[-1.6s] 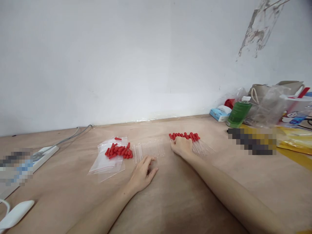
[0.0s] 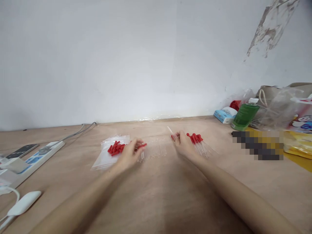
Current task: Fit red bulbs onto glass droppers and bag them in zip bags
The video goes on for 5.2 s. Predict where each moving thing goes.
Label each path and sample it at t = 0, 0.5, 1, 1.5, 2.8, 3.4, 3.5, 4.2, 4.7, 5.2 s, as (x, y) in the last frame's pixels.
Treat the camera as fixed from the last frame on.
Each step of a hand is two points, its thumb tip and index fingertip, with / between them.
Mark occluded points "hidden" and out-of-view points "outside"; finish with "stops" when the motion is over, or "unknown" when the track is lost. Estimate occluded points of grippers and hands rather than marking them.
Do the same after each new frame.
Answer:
red rubber bulb: (143, 146) (153, 165) (155, 171) (155, 173) (174, 138) stops
glass dropper tube: (172, 133) (165, 164) (167, 170) (166, 172) (177, 144) hidden hidden hidden (176, 146) (176, 146)
red rubber bulb: hidden (131, 144) (131, 144) (131, 144) (131, 144) (131, 144) (131, 144) (143, 154) (153, 163) (153, 165)
glass dropper tube: hidden hidden hidden hidden hidden hidden hidden (171, 139) (168, 155) (165, 165)
left hand: (142, 146)/(143, 142) (157, 167)/(158, 166) (159, 172)/(162, 172) (160, 175)/(162, 175) (157, 171)/(160, 169) stops
right hand: (173, 137)/(174, 138) (171, 166)/(169, 167) (172, 168)/(169, 171) (171, 170)/(172, 176) (177, 141)/(180, 146) (171, 142)/(174, 146) (166, 144)/(170, 147) (173, 141)/(174, 145) (174, 156)/(170, 154) (170, 167)/(166, 168)

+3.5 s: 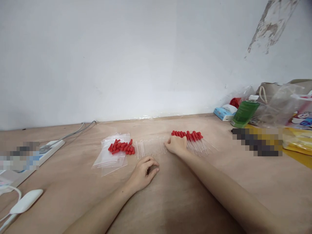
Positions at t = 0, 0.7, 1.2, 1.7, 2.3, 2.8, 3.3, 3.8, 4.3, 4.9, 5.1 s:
red rubber bulb: (131, 142) (143, 152) (153, 161) (153, 162) (156, 169) (156, 169) (169, 134) stops
glass dropper tube: hidden (171, 137) (169, 153) (165, 163) (166, 167) (166, 168) (172, 140) hidden hidden (174, 143) (174, 143)
right hand: (166, 142)/(170, 145) (173, 139)/(174, 143) (174, 154)/(170, 152) (171, 164)/(167, 165) (171, 166)/(171, 170) (170, 169)/(171, 175) (174, 140)/(176, 145) (171, 141)/(174, 143) (166, 142)/(168, 145) (180, 149)/(181, 151) (180, 149)/(180, 151)

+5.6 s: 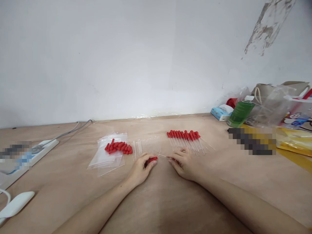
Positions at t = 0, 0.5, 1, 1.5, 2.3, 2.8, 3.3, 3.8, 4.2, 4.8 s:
red rubber bulb: (153, 159) (153, 164) (153, 167) (154, 168) (169, 135) stops
glass dropper tube: (165, 157) (165, 164) (164, 166) (164, 167) (171, 141) hidden hidden hidden hidden hidden
pile of red rubber bulbs: (119, 148) (119, 148) (119, 148) (119, 148) (119, 148) (119, 148) (128, 147) (140, 147) (140, 147) (131, 146)
left hand: (156, 161)/(158, 159) (157, 165)/(158, 164) (160, 169)/(159, 169) (159, 169)/(160, 166) (157, 167)/(159, 165) (145, 151)/(146, 149) (133, 146)/(128, 141) (144, 144)/(138, 138) (148, 150)/(147, 146) (148, 147)/(149, 148)
right hand: (172, 160)/(166, 158) (170, 164)/(165, 164) (170, 165)/(167, 167) (168, 168)/(169, 171) (172, 138)/(175, 144) (159, 144)/(163, 147) (162, 143)/(164, 146) (171, 142)/(173, 146) (167, 141)/(171, 145) (166, 142)/(169, 145)

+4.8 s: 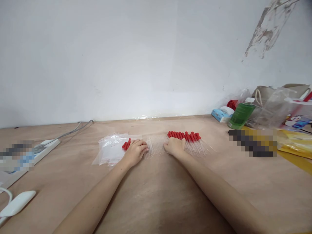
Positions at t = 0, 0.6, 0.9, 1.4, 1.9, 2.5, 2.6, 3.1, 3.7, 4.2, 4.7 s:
red rubber bulb: hidden (154, 151) (156, 159) (153, 162) (155, 170) (155, 172) (155, 169) (182, 132) stops
glass dropper tube: hidden (169, 143) (168, 156) (165, 163) (166, 167) (165, 171) (164, 170) (186, 138) hidden hidden hidden
left hand: (148, 148)/(149, 149) (151, 151)/(152, 150) (156, 162)/(157, 158) (158, 165)/(158, 163) (159, 170)/(161, 171) (160, 173)/(162, 174) (158, 170)/(161, 169) (158, 171)/(160, 170) (158, 170)/(160, 170) (144, 147)/(146, 146) (141, 143)/(146, 146)
right hand: (167, 143)/(169, 146) (173, 146)/(170, 145) (173, 161)/(169, 159) (171, 167)/(167, 168) (172, 165)/(167, 167) (170, 170)/(170, 178) (169, 171)/(169, 177) (187, 138)/(190, 143) (172, 143)/(173, 146) (169, 142)/(171, 146) (173, 142)/(176, 149)

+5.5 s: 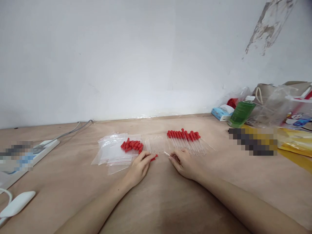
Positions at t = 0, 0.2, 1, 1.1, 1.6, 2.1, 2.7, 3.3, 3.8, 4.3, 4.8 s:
red rubber bulb: (154, 158) (158, 158) (156, 160) (155, 162) (158, 169) (157, 171) (169, 140) (179, 131) stops
glass dropper tube: (169, 155) (169, 155) (166, 160) (165, 161) (166, 166) (165, 169) (179, 142) hidden hidden hidden hidden
glass dropper tube: hidden hidden hidden hidden hidden hidden hidden hidden hidden (163, 137) (165, 158)
left hand: (150, 160)/(157, 155) (152, 162)/(159, 156) (157, 164)/(161, 158) (158, 164)/(161, 161) (160, 170)/(163, 170) (160, 172)/(163, 172) (153, 164)/(155, 159) (152, 163)/(155, 163) (153, 163)/(152, 164) (154, 163)/(154, 161) (156, 163)/(158, 161)
right hand: (171, 157)/(171, 159) (171, 158)/(171, 160) (169, 163)/(170, 164) (168, 164)/(170, 166) (170, 165)/(167, 167) (166, 167)/(169, 173) (180, 142)/(179, 145) (183, 138)/(183, 139) (170, 139)/(172, 141) (168, 139)/(168, 140) (172, 163)/(167, 161)

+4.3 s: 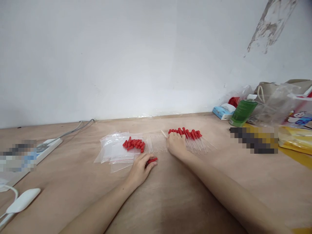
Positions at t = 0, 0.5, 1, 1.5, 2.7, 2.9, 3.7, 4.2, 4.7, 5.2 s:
red rubber bulb: (153, 160) (155, 159) (156, 161) (158, 168) (168, 133) stops
glass dropper tube: (165, 135) (167, 156) (167, 162) (169, 165) hidden hidden (172, 142) stops
glass dropper tube: hidden hidden hidden hidden hidden hidden (175, 148) (172, 154) (169, 159) (168, 162)
left hand: (156, 162)/(156, 160) (158, 161)/(160, 159) (158, 162)/(161, 162) (162, 169)/(164, 171) (157, 165)/(159, 164) (154, 158)/(155, 157) (142, 147)/(147, 147) (156, 165)/(162, 161) (158, 161)/(162, 159) (161, 165)/(162, 163)
right hand: (169, 138)/(170, 139) (174, 161)/(169, 159) (173, 163)/(167, 163) (173, 164)/(171, 168) (167, 141)/(169, 144) (166, 141)/(168, 144) (177, 151)/(179, 154) (177, 157)/(172, 155) (175, 162)/(172, 162) (174, 164)/(170, 165)

